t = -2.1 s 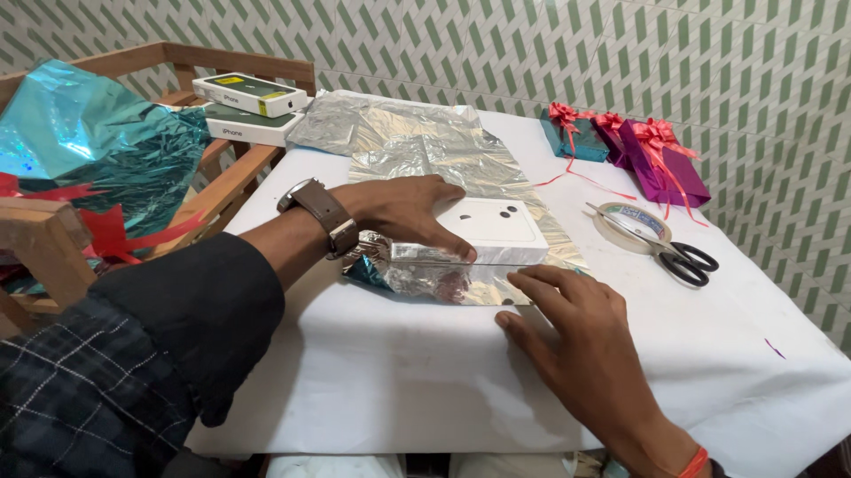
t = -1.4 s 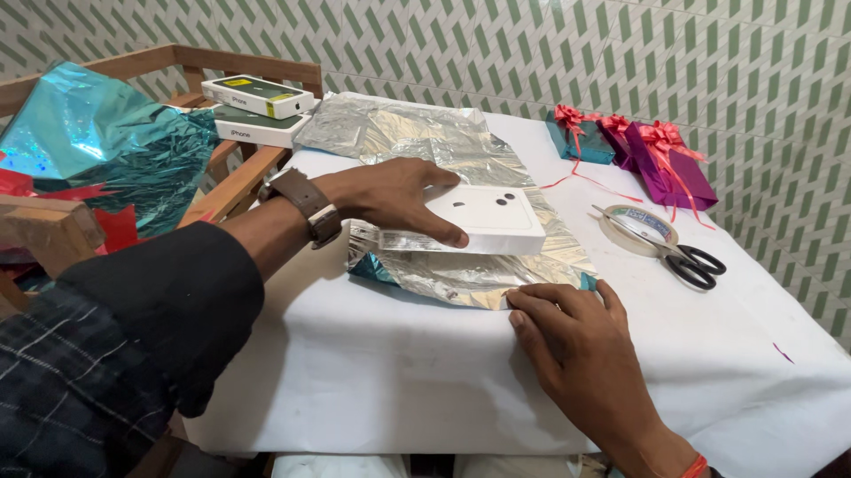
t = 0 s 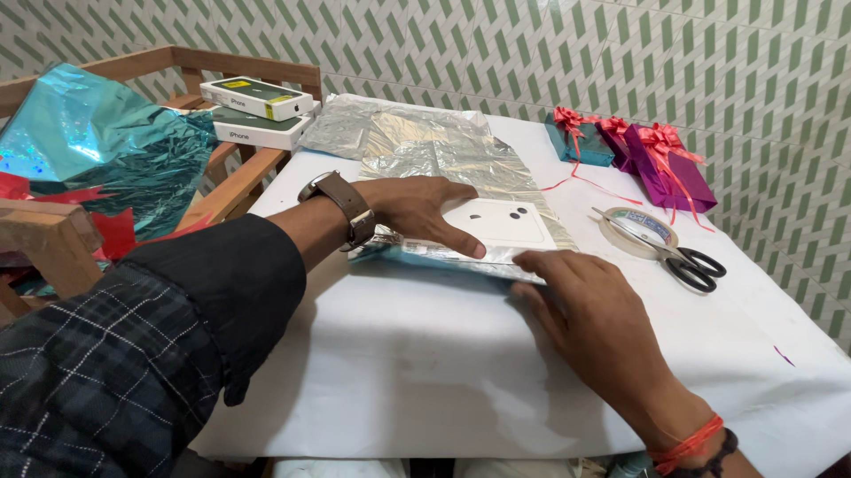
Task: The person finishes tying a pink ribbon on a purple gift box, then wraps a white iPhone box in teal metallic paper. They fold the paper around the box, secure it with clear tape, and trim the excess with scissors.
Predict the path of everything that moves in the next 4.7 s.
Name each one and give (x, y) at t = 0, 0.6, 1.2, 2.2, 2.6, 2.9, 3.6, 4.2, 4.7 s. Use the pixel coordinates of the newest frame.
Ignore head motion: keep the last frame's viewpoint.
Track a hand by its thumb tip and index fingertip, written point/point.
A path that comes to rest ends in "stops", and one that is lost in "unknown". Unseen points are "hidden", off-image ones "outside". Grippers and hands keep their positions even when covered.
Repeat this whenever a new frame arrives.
teal and silver wrapping sheet: (459, 197) (459, 212) (460, 212) (465, 221) (466, 219) (467, 220) (461, 194) (465, 219) (469, 226)
right hand: (518, 295)/(522, 263) (502, 308)/(496, 295) (502, 309)/(499, 296) (506, 323)/(500, 313) (508, 323)/(503, 313) (510, 322)/(505, 312) (514, 263)/(515, 253) (509, 324)/(506, 313) (518, 335)/(508, 322)

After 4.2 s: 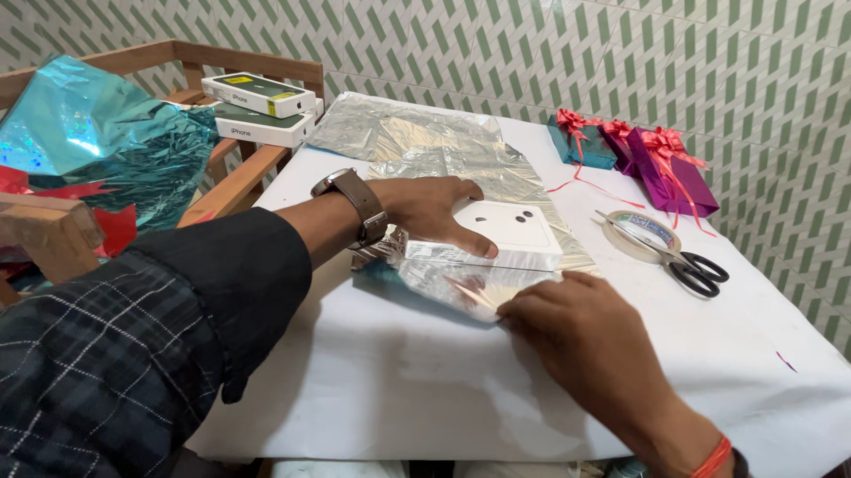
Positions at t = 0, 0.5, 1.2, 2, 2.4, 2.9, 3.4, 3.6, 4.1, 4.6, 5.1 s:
white iPhone box: (488, 235) (490, 237) hidden hidden hidden (508, 209) stops
teal and silver wrapping sheet: (468, 219) (471, 227) (469, 214) (465, 213) (457, 218) (452, 220) (473, 229) (471, 230) (481, 225) stops
left hand: (486, 258)/(472, 202) (489, 257)/(473, 200) (475, 217)/(476, 226) (406, 217)/(400, 216) (363, 194)/(358, 176) (363, 210)/(354, 186) (483, 219)/(457, 183) (492, 228)/(472, 205) (494, 228)/(475, 208) (497, 229)/(478, 215) (498, 229)/(480, 215)
right hand: (511, 325)/(509, 315) (521, 337)/(511, 324) (504, 209)/(506, 201) (487, 216)/(498, 211) (485, 216)/(499, 213) (483, 217)/(497, 215) (491, 214)/(501, 210) (498, 212)/(502, 208) (542, 188)/(544, 184) (581, 232)/(584, 219) (601, 224)/(605, 206)

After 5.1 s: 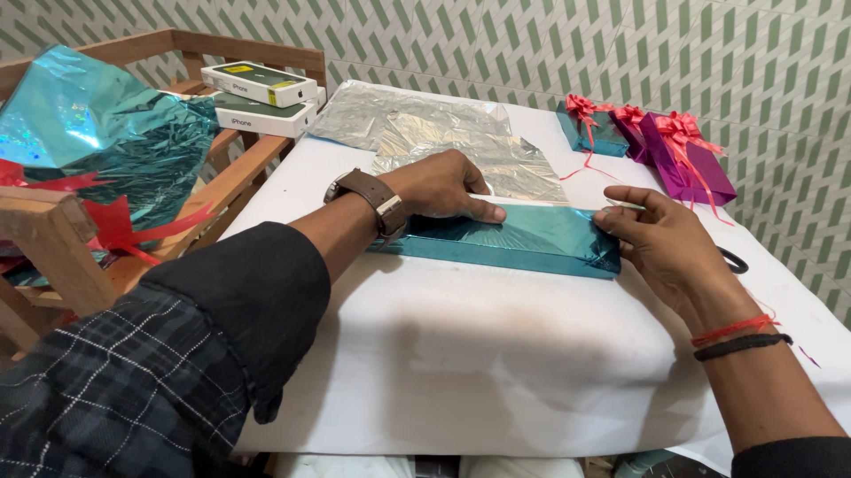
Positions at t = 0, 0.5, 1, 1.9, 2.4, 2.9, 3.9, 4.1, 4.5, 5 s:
teal and silver wrapping sheet: (484, 219) (484, 218) (480, 214) (471, 191) (480, 204) (480, 209) (456, 188) (461, 191) (490, 212) (490, 212)
black-handled scissors: (731, 262) (731, 262) (731, 262) (731, 262) (731, 262) (731, 262) (731, 262) (731, 262) (731, 262) (704, 254)
left hand: (499, 222)/(481, 208) (498, 222)/(477, 206) (495, 214)/(475, 199) (577, 186)/(530, 197) (503, 186)/(477, 198) (503, 186)/(477, 195) (562, 154)/(537, 170) (553, 154)/(523, 164) (516, 147)/(507, 153) (515, 155)/(511, 154)
right hand: (606, 217)/(609, 199) (600, 206)/(610, 188) (474, 274)/(520, 214) (484, 271)/(507, 250) (472, 264)/(527, 189) (450, 280)/(507, 206) (466, 267)/(501, 223) (471, 269)/(507, 215) (520, 212)/(536, 185) (682, 216)/(681, 209)

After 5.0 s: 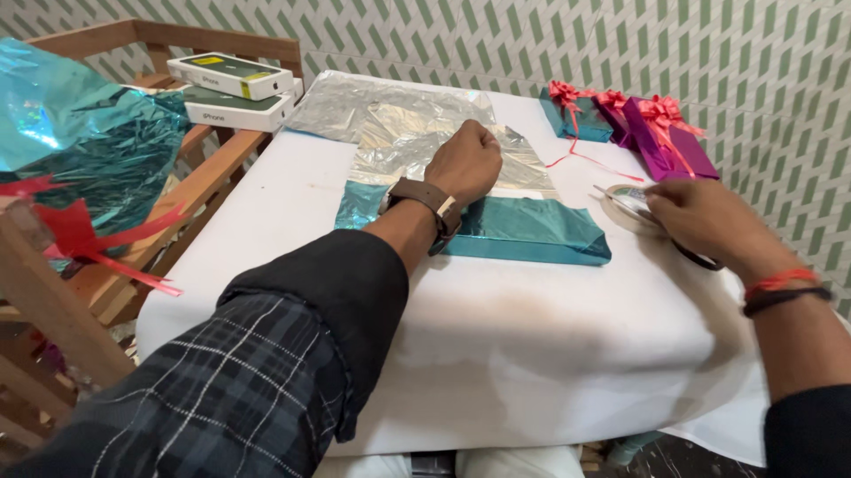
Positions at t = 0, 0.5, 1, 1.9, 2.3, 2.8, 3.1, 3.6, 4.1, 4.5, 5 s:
roll of clear tape: (633, 208) (633, 208) (621, 206) (535, 159) (534, 158) (533, 157) (537, 154) (544, 147) (537, 154) stops
black-handled scissors: (675, 234) (671, 202) (662, 192) (573, 185) (573, 183) (573, 181) (577, 179) (584, 173) (577, 176) stops
left hand: (492, 146)/(487, 146) (499, 148)/(492, 154) (504, 148)/(496, 154) (510, 156)/(497, 142) (507, 153)/(500, 152) (508, 153)/(500, 156) (506, 150)/(495, 154) (516, 155)/(503, 138) (514, 156)/(507, 156) (511, 155)/(503, 156) (509, 154)/(501, 143)
right hand: (651, 200)/(650, 193) (660, 194)/(665, 192) (616, 183)/(625, 169) (545, 167)/(552, 167) (545, 170)/(552, 170) (545, 170)/(558, 172) (553, 167)/(568, 169) (554, 161)/(567, 159) (549, 166)/(563, 168) (544, 168)/(559, 167) (547, 164)/(566, 165)

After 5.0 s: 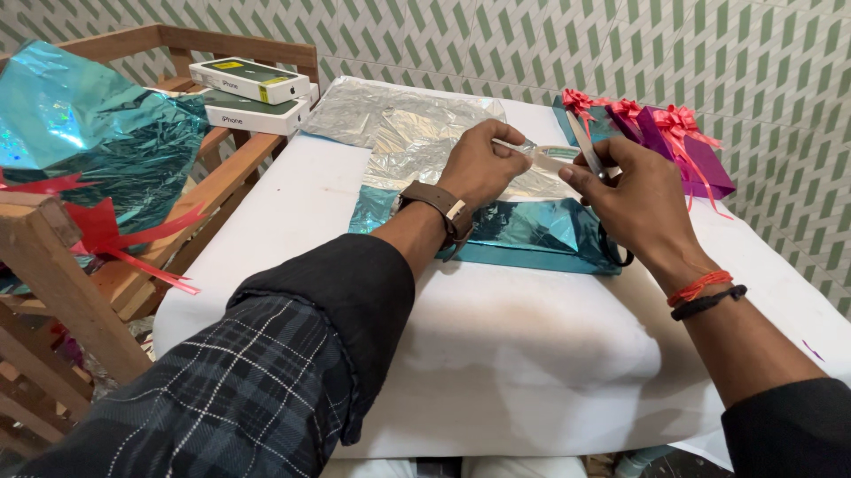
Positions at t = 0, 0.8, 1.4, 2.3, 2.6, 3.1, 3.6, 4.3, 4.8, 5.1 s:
roll of clear tape: (562, 162) (571, 189) (572, 183) (586, 169) (591, 167) (576, 206) (569, 201) (576, 210) stops
black-handled scissors: (600, 183) (599, 216) (606, 208) (607, 134) (603, 122) (594, 165) (624, 223) (684, 220) (654, 223) (656, 220)
left hand: (525, 160)/(517, 149) (531, 173)/(527, 173) (536, 167)/(529, 172) (526, 157)/(534, 153) (524, 140)/(540, 151) (533, 172)/(533, 166) (527, 177)/(523, 174) (523, 180)/(522, 174) stops
right hand: (564, 171)/(584, 172) (563, 208)/(595, 210) (569, 195)/(596, 191) (607, 146)/(619, 124) (600, 138)/(606, 117) (578, 175)/(582, 154) (578, 227)/(583, 220) (669, 181)/(652, 193) (689, 189)/(649, 203) (658, 207)/(645, 192)

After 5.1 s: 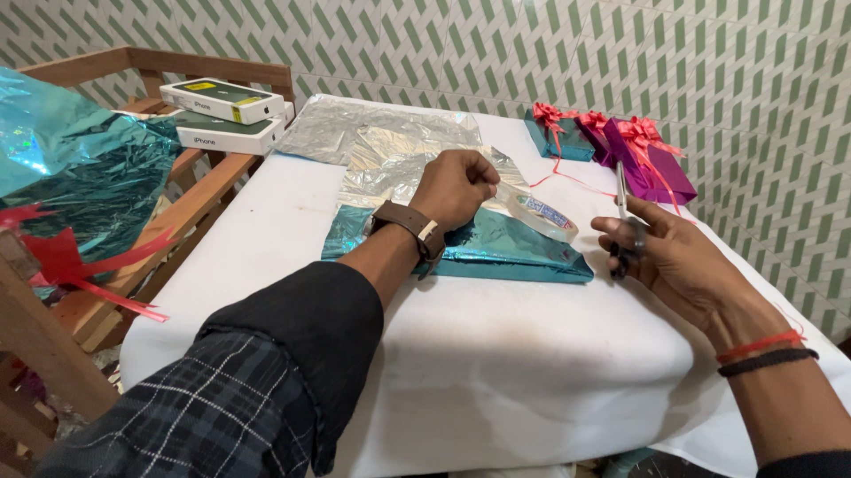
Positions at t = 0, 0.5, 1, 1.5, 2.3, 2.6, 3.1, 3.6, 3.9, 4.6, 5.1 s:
roll of clear tape: (543, 216) (529, 201) (523, 204) (534, 210) stops
black-handled scissors: (624, 223) (576, 202) (552, 199) (579, 184) (552, 180) (627, 186) (699, 221) (612, 200) (685, 221) (732, 225) (601, 210)
small piece of clear tape: hidden hidden hidden (510, 179) (516, 177) (605, 161) hidden hidden hidden hidden hidden
left hand: (492, 190)/(491, 180) (491, 189)/(491, 182) (495, 186)/(493, 180) (503, 177)/(488, 178) (507, 181)/(509, 171) (489, 179)/(493, 162) (481, 183)/(488, 174) (481, 183)/(487, 175) (482, 182)/(487, 175) (482, 186)/(487, 178) (479, 191)/(486, 171)
right hand: (624, 211)/(613, 196) (607, 133)/(531, 182) (565, 141)/(516, 178) (546, 167)/(536, 166) (521, 181)/(527, 180) (612, 168)/(607, 165) (677, 209)/(686, 200) (592, 219)/(593, 211) (684, 212)/(684, 203) (703, 205)/(789, 150) (639, 148)/(578, 169)

